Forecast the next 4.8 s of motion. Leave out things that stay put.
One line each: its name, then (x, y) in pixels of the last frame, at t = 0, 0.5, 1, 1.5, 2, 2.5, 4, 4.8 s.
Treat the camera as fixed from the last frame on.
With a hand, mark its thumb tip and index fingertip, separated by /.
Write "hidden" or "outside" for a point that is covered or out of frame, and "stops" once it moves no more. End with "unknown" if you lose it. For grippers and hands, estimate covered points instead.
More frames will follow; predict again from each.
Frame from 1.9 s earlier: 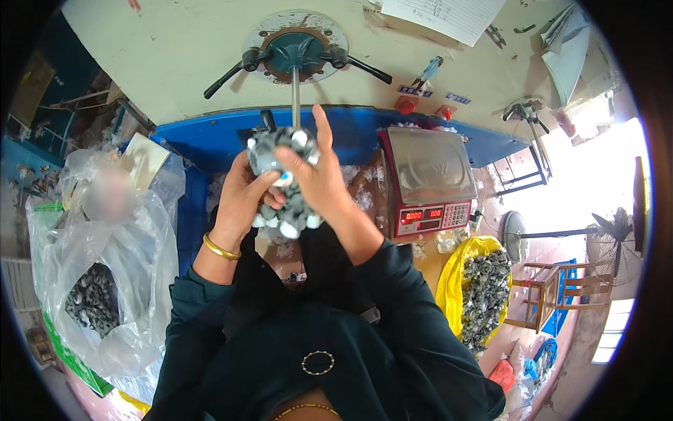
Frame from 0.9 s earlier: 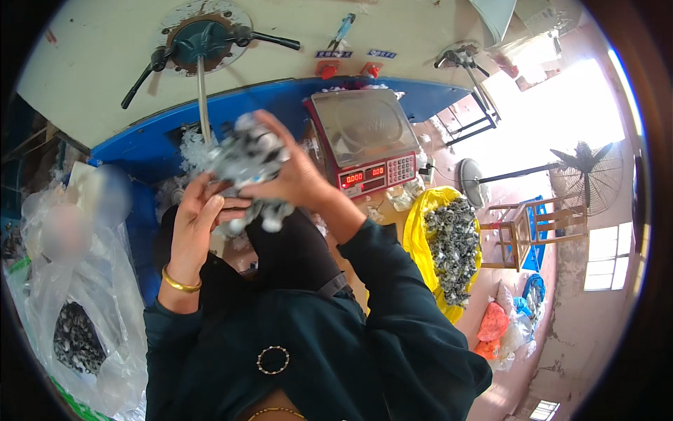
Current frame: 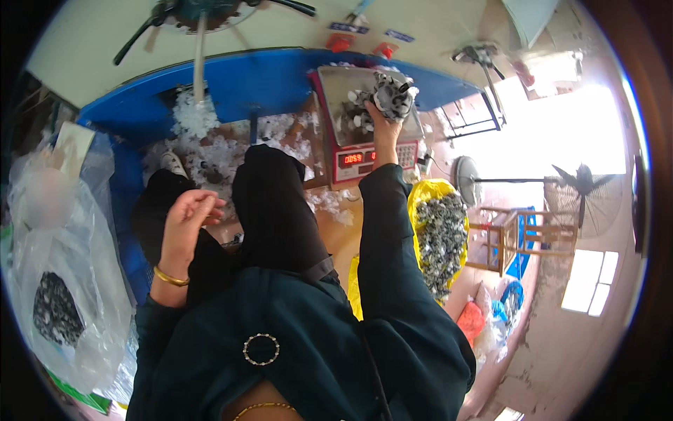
grey striped plush doll: (383, 101) (209, 90) (264, 99) hidden hidden hidden hidden hidden
grey striped plush doll: hidden hidden hidden hidden (58, 288) (106, 244) (201, 187) (211, 76)
left hand: (210, 198)/(215, 194) (190, 178)/(188, 153) (138, 216)/(136, 209) (69, 249)/(64, 251) (58, 308)/(65, 310) (50, 248)/(66, 232) (173, 147)/(192, 140) (213, 89)/(210, 110)
right hand: (370, 108)/(390, 98) (201, 98)/(197, 87) (267, 112)/(259, 104) (448, 180)/(463, 168) (336, 132)/(341, 103) (141, 247)/(119, 204) (201, 187)/(213, 168) (206, 39)/(218, 39)

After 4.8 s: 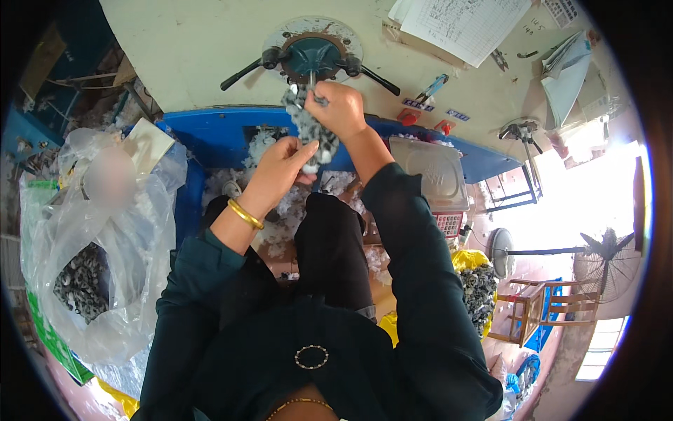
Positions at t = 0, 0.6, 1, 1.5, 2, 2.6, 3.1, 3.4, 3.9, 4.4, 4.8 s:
grey striped plush doll: (310, 128) (301, 116) (293, 156) (303, 128) (294, 159) (301, 150) (298, 159) (306, 165) (322, 166) (326, 167) (295, 177)
left hand: (315, 142)/(307, 158) (298, 142)/(293, 148) (313, 179)/(297, 170) (312, 145)/(303, 162) (314, 190)/(298, 182) (295, 139)/(295, 157) (280, 180)/(283, 170) (289, 143)/(296, 134) (311, 173)/(289, 140) (323, 148)/(304, 141) (295, 165)/(285, 147)
right hand: (307, 93)/(318, 97) (305, 77)/(314, 79) (306, 123)/(320, 130) (308, 85)/(318, 90) (305, 121)/(315, 126) (299, 97)/(311, 102) (303, 124)/(324, 134) (312, 132)/(329, 139) (331, 129)/(325, 132) (342, 119)/(321, 120) (298, 160)/(319, 121)

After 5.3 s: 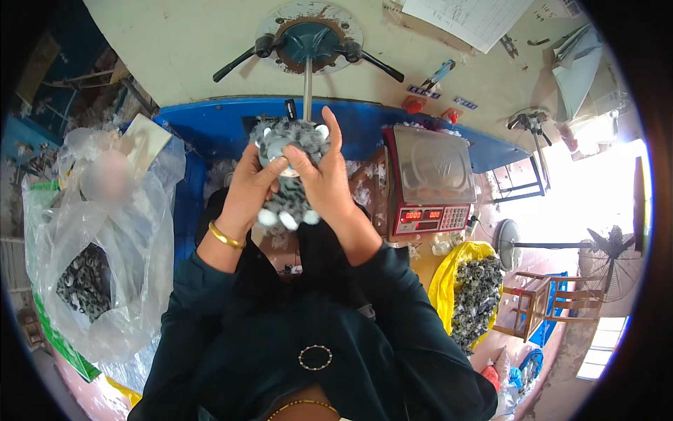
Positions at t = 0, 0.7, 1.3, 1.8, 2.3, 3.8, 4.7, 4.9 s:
grey striped plush doll: (289, 174) (288, 143) (430, 167) (440, 166) (369, 160) hidden hidden hidden
grey striped plush doll: hidden hidden hidden hidden hidden (124, 262) (273, 234) (272, 226)
left hand: (287, 154)/(280, 143) (287, 119)/(285, 113) (283, 210)/(286, 194) (280, 228)/(283, 224) (288, 236)/(289, 230) (106, 261)/(113, 239) (248, 214)/(261, 195) (272, 205)/(270, 174)
right hand: (287, 147)/(326, 112) (294, 111)/(326, 97) (417, 172)/(452, 149) (429, 218)/(464, 211) (365, 174)/(374, 151) (260, 238)/(245, 226) (285, 240)/(286, 227) (282, 233)/(285, 222)

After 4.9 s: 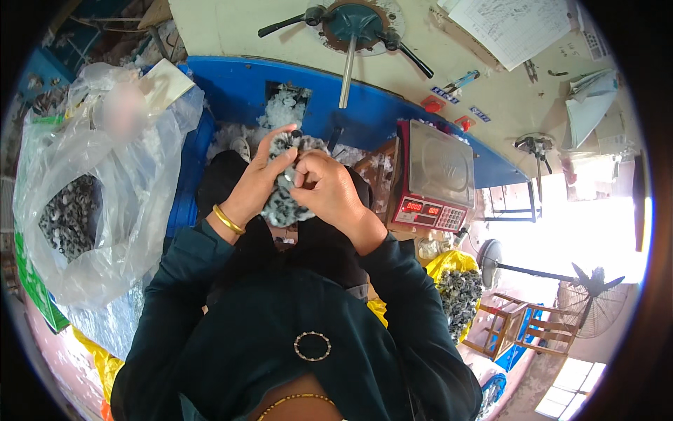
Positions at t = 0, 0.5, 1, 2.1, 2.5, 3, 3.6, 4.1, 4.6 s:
grey striped plush doll: (288, 181) (304, 182) (341, 101) (318, 112) (332, 85) (332, 80) (332, 95) (325, 116) (326, 120)
left hand: (295, 159)/(296, 131) (309, 150)/(307, 137) (339, 108)/(330, 127) (331, 133)/(321, 116) (333, 70)/(334, 91) (338, 74)/(335, 97) (342, 83)/(325, 98) (337, 113)/(337, 124) (291, 106)/(301, 102)
right hand: (295, 191)/(301, 179) (315, 192)/(321, 179) (334, 75)/(345, 72) (328, 77)/(341, 81) (339, 40)/(349, 49) (332, 36)/(341, 38) (328, 54)/(340, 53) (329, 70)/(339, 74) (330, 85)/(343, 90)

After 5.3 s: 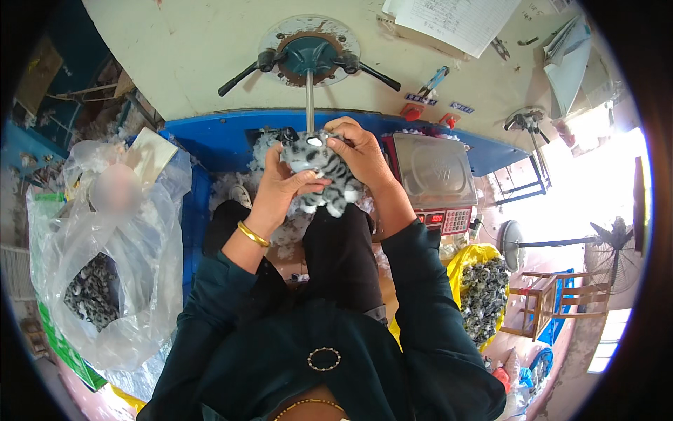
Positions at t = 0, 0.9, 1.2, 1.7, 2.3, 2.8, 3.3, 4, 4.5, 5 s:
grey striped plush doll: (321, 171) (291, 175) (326, 170) (299, 136) (293, 190) (437, 170) (437, 166) (303, 122) (299, 144) (352, 149)
left hand: (310, 168)/(294, 142) (282, 167)/(281, 151) (310, 165)/(307, 151) (297, 111)/(290, 122) (290, 178)/(284, 165) (310, 231)/(312, 219) (291, 234)/(292, 230) (285, 173)/(285, 155) (281, 224)/(275, 197) (122, 258)/(124, 253)
right hand: (324, 143)/(330, 139) (292, 172)/(316, 119) (321, 170)/(335, 113) (303, 102)/(315, 95) (299, 177)/(319, 134) (433, 180)/(467, 164) (443, 198)/(471, 189) (300, 121)/(294, 119) (291, 142)/(290, 137) (329, 166)/(330, 151)

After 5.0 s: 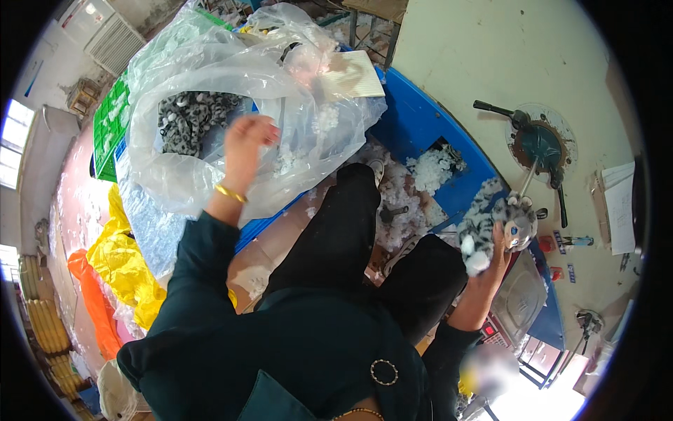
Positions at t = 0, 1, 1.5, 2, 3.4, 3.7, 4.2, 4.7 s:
grey striped plush doll: hidden (221, 134) (428, 213) (423, 245) (465, 243) (494, 205) (502, 196) (504, 181)
left hand: (266, 124)/(270, 122) (195, 121)/(197, 141) (378, 296)/(358, 290) (436, 194)/(458, 209) (473, 195)/(469, 217) (494, 219)/(473, 221) (504, 217)/(489, 219) (502, 185)/(490, 193)
right hand: (496, 232)/(499, 221) (482, 282)/(496, 266) (421, 229)/(424, 211) (433, 263)/(436, 254) (470, 241)/(482, 242) (507, 189)/(511, 198) (515, 175)/(519, 180) (522, 153)/(525, 161)

